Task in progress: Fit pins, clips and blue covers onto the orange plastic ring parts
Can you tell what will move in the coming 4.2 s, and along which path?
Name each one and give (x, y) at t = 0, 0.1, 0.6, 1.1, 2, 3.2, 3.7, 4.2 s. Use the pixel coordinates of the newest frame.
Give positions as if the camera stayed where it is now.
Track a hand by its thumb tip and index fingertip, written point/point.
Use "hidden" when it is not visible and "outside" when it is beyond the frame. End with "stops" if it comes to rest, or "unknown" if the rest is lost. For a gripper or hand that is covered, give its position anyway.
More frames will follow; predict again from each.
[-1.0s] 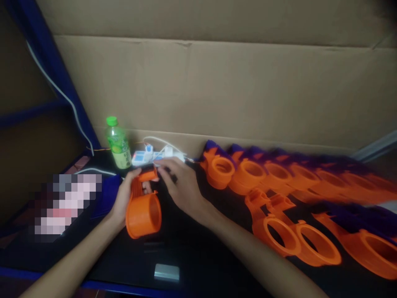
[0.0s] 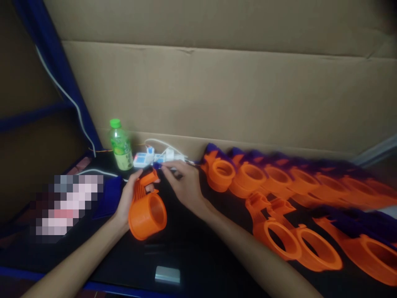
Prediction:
orange plastic ring part: (147, 210) (148, 210) (154, 208) (150, 213) (153, 217) (144, 199) (142, 214) (137, 203)
small blue clip: (158, 166) (157, 167) (158, 169) (154, 175) (152, 173) (134, 164) (129, 170) (119, 162)
left hand: (143, 169)/(154, 175) (143, 169)/(153, 174) (143, 170)/(148, 175) (144, 171)/(149, 180) (147, 172)/(151, 184) (136, 160)/(148, 164) (129, 164)/(152, 164) (121, 157)/(140, 154)
right hand: (165, 168)/(161, 166) (163, 170)/(159, 167) (164, 172)/(161, 165) (159, 181)/(153, 168) (161, 180)/(154, 171) (162, 160)/(155, 158) unknown

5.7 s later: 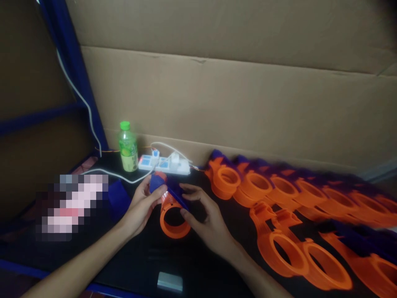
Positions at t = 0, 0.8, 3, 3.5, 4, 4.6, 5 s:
orange plastic ring part: (173, 215) (180, 222) (377, 271) hidden hidden (354, 269) (354, 269)
orange plastic ring part: (321, 257) (321, 257) (321, 257) (321, 257) (327, 263) (180, 259) (149, 222)
blue plastic cover: (176, 193) (190, 208) (344, 231) (340, 233) (335, 236) stops
small blue clip: (157, 182) (165, 203) hidden hidden hidden hidden hidden
left hand: (166, 186)/(163, 177) (175, 209)/(172, 179) (168, 187)/(174, 184) (172, 193)/(179, 192) (172, 194)/(179, 192) (175, 203)/(187, 202) (152, 173)/(161, 175)
right hand: (183, 209)/(185, 201) (188, 196)/(187, 195) (355, 254)/(354, 237) unknown

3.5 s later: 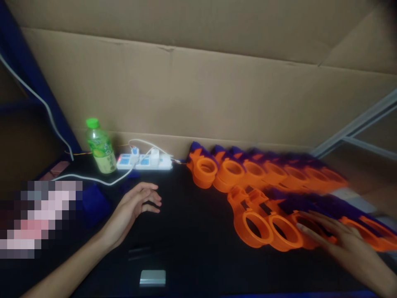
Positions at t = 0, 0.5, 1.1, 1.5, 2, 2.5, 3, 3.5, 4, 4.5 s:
orange plastic ring part: (281, 228) (283, 229) (147, 256) (125, 223) (128, 225) (128, 247) (126, 252) (128, 258) (129, 255) (130, 264)
flat metal blade strip: hidden hidden hidden hidden hidden (175, 198) (175, 198) (177, 195) (175, 202) (175, 213)
left hand: (149, 189)/(158, 187) (150, 190)/(157, 187) (150, 199)/(165, 196) (126, 172)/(138, 173) (133, 174)/(144, 181) (147, 189)/(154, 198) (149, 196)/(154, 201) (154, 202)/(159, 206) (149, 201)/(157, 201) (154, 231)/(163, 217)

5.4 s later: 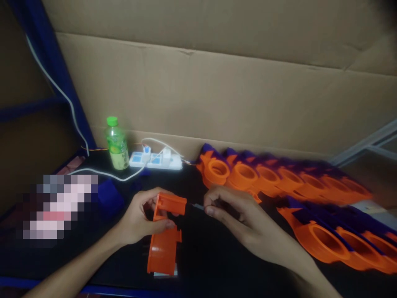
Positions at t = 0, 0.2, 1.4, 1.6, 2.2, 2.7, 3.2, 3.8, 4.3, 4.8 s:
orange plastic ring part: (164, 243) (163, 244) (167, 258) (154, 244) (154, 215) (163, 229) (160, 226) (138, 214) (142, 218) (146, 214)
flat metal blade strip: (198, 206) (195, 204) (172, 198) (162, 182) hidden hidden hidden hidden hidden hidden
black roller pin: hidden hidden hidden hidden hidden (165, 185) (157, 178) (146, 168) (151, 171) (150, 171)
left hand: (171, 223)/(176, 201) (172, 223)/(176, 204) (179, 212)/(180, 212) (166, 190)/(169, 195) (155, 173)/(158, 177) (169, 188)/(168, 188) (160, 180)/(161, 180) (143, 171)/(146, 179) (149, 172)/(149, 178) (145, 173)/(144, 177)
right hand: (207, 204)/(209, 211) (203, 202)/(205, 208) (183, 194)/(183, 200) (174, 178)/(173, 182) (189, 216)/(187, 209) (173, 187)/(168, 182) (166, 184)/(158, 177) (150, 179)/(144, 178) (153, 173)/(150, 176) (168, 171)/(166, 168)

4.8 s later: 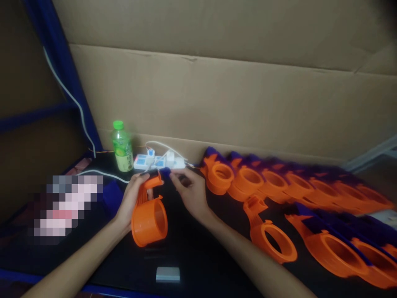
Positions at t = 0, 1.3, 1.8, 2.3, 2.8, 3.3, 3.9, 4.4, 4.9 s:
orange plastic ring part: (149, 216) (155, 225) (155, 230) (152, 204) (136, 219) (149, 214) (171, 211) (174, 209) (174, 216)
blue plastic cover: hidden hidden hidden hidden hidden (139, 159) (173, 183) (173, 188) (184, 207)
small blue clip: (165, 173) (161, 181) (160, 183) (144, 166) (131, 172) (127, 173) (146, 180) (149, 188) (160, 210)
left hand: (148, 175)/(147, 179) (155, 180)/(153, 178) (158, 180)/(157, 179) (144, 166)/(152, 170) (131, 162)/(151, 168) (126, 163)/(150, 164) (155, 178)/(156, 171) (161, 188)/(156, 175) (174, 214)/(169, 181)
right hand: (171, 174)/(169, 171) (169, 189)/(163, 186) (163, 187)/(163, 184) (163, 166)/(159, 167) unknown

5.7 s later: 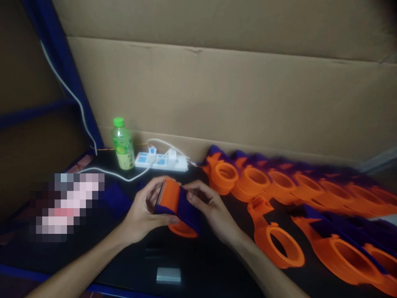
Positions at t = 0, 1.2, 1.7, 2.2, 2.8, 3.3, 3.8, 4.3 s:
orange plastic ring part: (179, 217) hidden (314, 246) (308, 254) stops
orange plastic ring part: (277, 238) (277, 238) (277, 238) (263, 259) (146, 210) (151, 223) (155, 235) (155, 241)
blue plastic cover: (189, 210) hidden (291, 212) (293, 221) stops
flat metal blade strip: hidden hidden hidden hidden hidden (196, 213) (197, 202) (198, 199)
left hand: (177, 217)/(172, 178) (165, 185)/(170, 184) (167, 187)/(173, 189) (176, 199)/(182, 196) (147, 167)/(157, 170) (163, 181)/(171, 186) (172, 192)/(180, 197) (175, 196)/(181, 203)

